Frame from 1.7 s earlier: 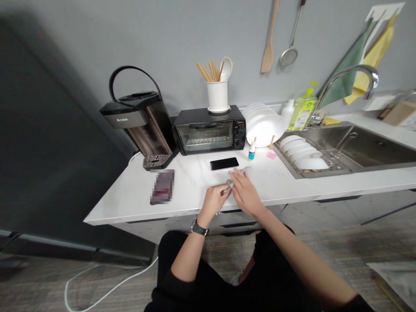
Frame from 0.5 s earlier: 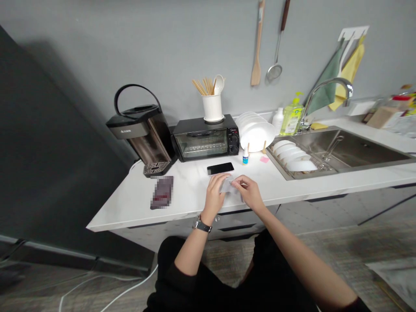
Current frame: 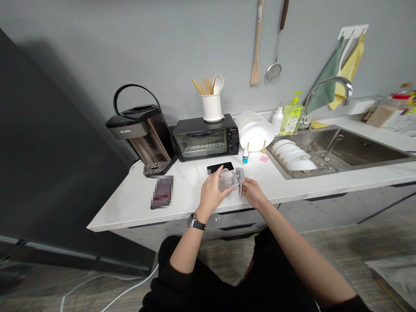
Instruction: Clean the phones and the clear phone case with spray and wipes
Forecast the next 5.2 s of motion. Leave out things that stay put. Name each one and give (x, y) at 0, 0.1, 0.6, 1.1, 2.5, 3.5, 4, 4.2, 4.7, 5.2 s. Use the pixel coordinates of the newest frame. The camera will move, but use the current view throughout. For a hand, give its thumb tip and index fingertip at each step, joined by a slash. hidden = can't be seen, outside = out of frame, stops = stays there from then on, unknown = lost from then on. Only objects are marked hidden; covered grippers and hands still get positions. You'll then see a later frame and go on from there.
clear phone case: (227, 180) (230, 181) (231, 184) (230, 185) (221, 182) (228, 183) (224, 185) (225, 187) (230, 187) (227, 191)
light grey cleaning cloth: (239, 179) (239, 182) (242, 187) (238, 188) (221, 190) (230, 184) (225, 197) (225, 192) (231, 187) (228, 199)
left hand: (236, 188)/(225, 166) (238, 191)/(230, 168) (239, 193)/(235, 172) (237, 194)/(240, 174) (211, 166)/(223, 160) (214, 172)/(223, 167) (216, 171)/(224, 167) (216, 173)/(223, 168) stops
right hand: (237, 180)/(237, 181) (237, 182)/(235, 184) (237, 185)/(235, 186) (237, 180)/(235, 181) (210, 220)/(213, 185) (219, 215)/(222, 184) (217, 223)/(218, 191) (217, 223)/(220, 190) (216, 220)/(223, 184) (220, 221)/(220, 190)

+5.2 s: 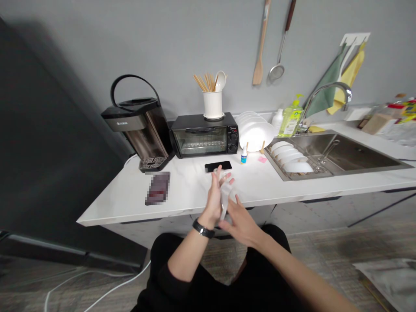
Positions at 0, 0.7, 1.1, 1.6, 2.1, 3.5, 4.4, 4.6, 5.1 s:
clear phone case: (224, 189) (225, 187) (220, 189) (221, 184) hidden hidden (229, 189) (229, 192) (233, 204)
light grey cleaning cloth: (225, 198) (226, 191) (220, 201) (223, 196) (231, 188) hidden (233, 198) (233, 203) (236, 202)
right hand: (216, 219)/(217, 188) (218, 228)/(218, 193) (219, 225)/(215, 197) (221, 216)/(215, 191) (221, 214)/(220, 185) unknown

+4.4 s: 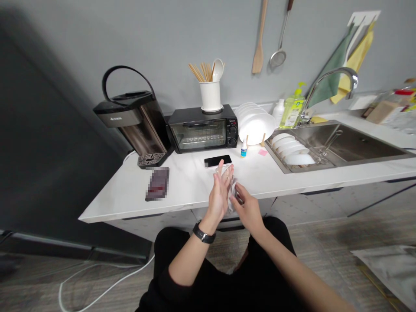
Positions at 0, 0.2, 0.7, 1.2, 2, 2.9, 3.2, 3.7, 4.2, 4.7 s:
clear phone case: (228, 184) (229, 187) (233, 199) (238, 205) (233, 211) (234, 212) (233, 212) (230, 215) (234, 217) (230, 211)
light grey cleaning cloth: (233, 193) (233, 198) (235, 197) (239, 198) (233, 207) (237, 218) (234, 212) (234, 212) (235, 207) (230, 215)
left hand: (215, 172)/(221, 161) (219, 173)/(226, 162) (221, 179)/(235, 177) (231, 187)/(239, 180) (224, 185)/(235, 182) (222, 188)/(229, 181) (221, 188)/(228, 183) (219, 189)/(227, 189) (225, 194)/(233, 193) (219, 188)/(225, 188)
right hand: (233, 195)/(231, 188) (233, 189)/(233, 197) (236, 184)/(238, 195) (238, 182)/(241, 196) (235, 194)/(233, 201) (234, 198)/(230, 206) (232, 195)/(229, 202) (230, 200)/(229, 203) (236, 193)/(234, 200) (227, 204)/(228, 212)

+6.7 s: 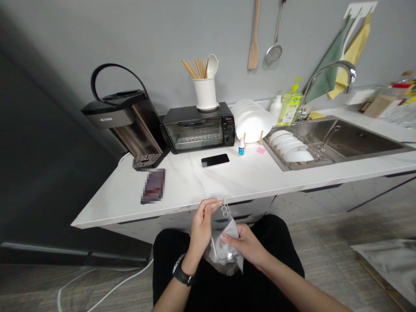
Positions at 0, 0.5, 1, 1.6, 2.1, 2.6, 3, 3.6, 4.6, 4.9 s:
clear phone case: (222, 230) (237, 243) (224, 234) (243, 246) (222, 230) (234, 238) (234, 237) (238, 219) (232, 208) (230, 206)
light grey cleaning cloth: (229, 245) (236, 224) (224, 238) (238, 222) (229, 244) (232, 228) (233, 226) (233, 206) (230, 198) (227, 191)
left hand: (214, 205)/(221, 204) (220, 213)/(226, 209) (217, 208)/(216, 210) (221, 214)/(221, 219) (212, 207)/(211, 214) (212, 202)/(212, 210) (218, 204)/(217, 211) (213, 191)/(213, 200) (216, 188)/(216, 195) (217, 188)/(216, 196)
right hand: (222, 231)/(224, 237) (225, 223)/(227, 231) (224, 228)/(223, 232) (231, 220)/(232, 229) (224, 233)/(225, 239) (220, 228)/(223, 231) (222, 223)/(223, 226) (222, 204)/(226, 210) (226, 192)/(231, 199) (224, 190)/(228, 195)

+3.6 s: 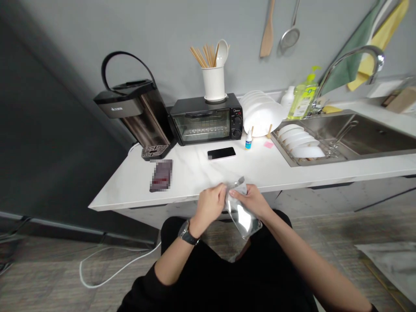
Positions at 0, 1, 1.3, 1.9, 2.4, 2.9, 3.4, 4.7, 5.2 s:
clear phone case: (242, 211) (237, 201) (235, 198) (229, 193) (232, 204) (233, 186) (231, 218) (228, 204) (234, 215)
light grey cleaning cloth: (239, 198) (235, 190) (232, 184) (231, 196) (233, 202) (234, 194) (232, 205) (226, 195) (233, 208)
left hand: (219, 183)/(218, 192) (222, 180)/(221, 187) (223, 180)/(221, 188) (220, 174)/(219, 182) (223, 179)/(220, 188) (221, 199)/(220, 194) (223, 196)/(223, 193) (224, 182)/(222, 180) (229, 188)/(228, 186)
right hand: (228, 196)/(231, 202) (232, 185)/(236, 191) (230, 182)/(233, 188) (228, 188)/(228, 192) (229, 194)/(233, 202) (237, 186)/(239, 190) (230, 196)/(232, 203) (230, 199)/(227, 198) (223, 197)/(228, 204)

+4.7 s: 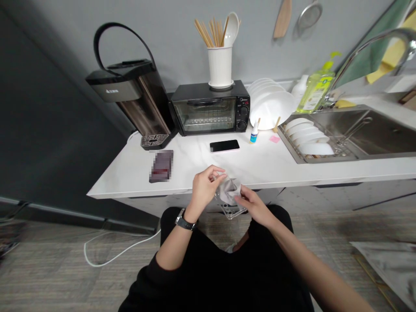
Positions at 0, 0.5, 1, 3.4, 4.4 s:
clear phone case: (229, 199) (235, 210) (226, 166) hidden (238, 166)
light grey cleaning cloth: (229, 190) (235, 204) (261, 157) (224, 153) (220, 165)
pink phone with black screen: (224, 146) (224, 146) (224, 146) (223, 160) (221, 160)
left hand: (226, 176)/(225, 174) (232, 183)/(231, 181) (212, 157)/(212, 151) (218, 155)/(229, 151) (215, 155)/(228, 152)
right hand: (232, 195)/(229, 193) (226, 192)/(229, 199) (263, 154)/(263, 162) (211, 175)/(215, 154) (208, 187)/(210, 165)

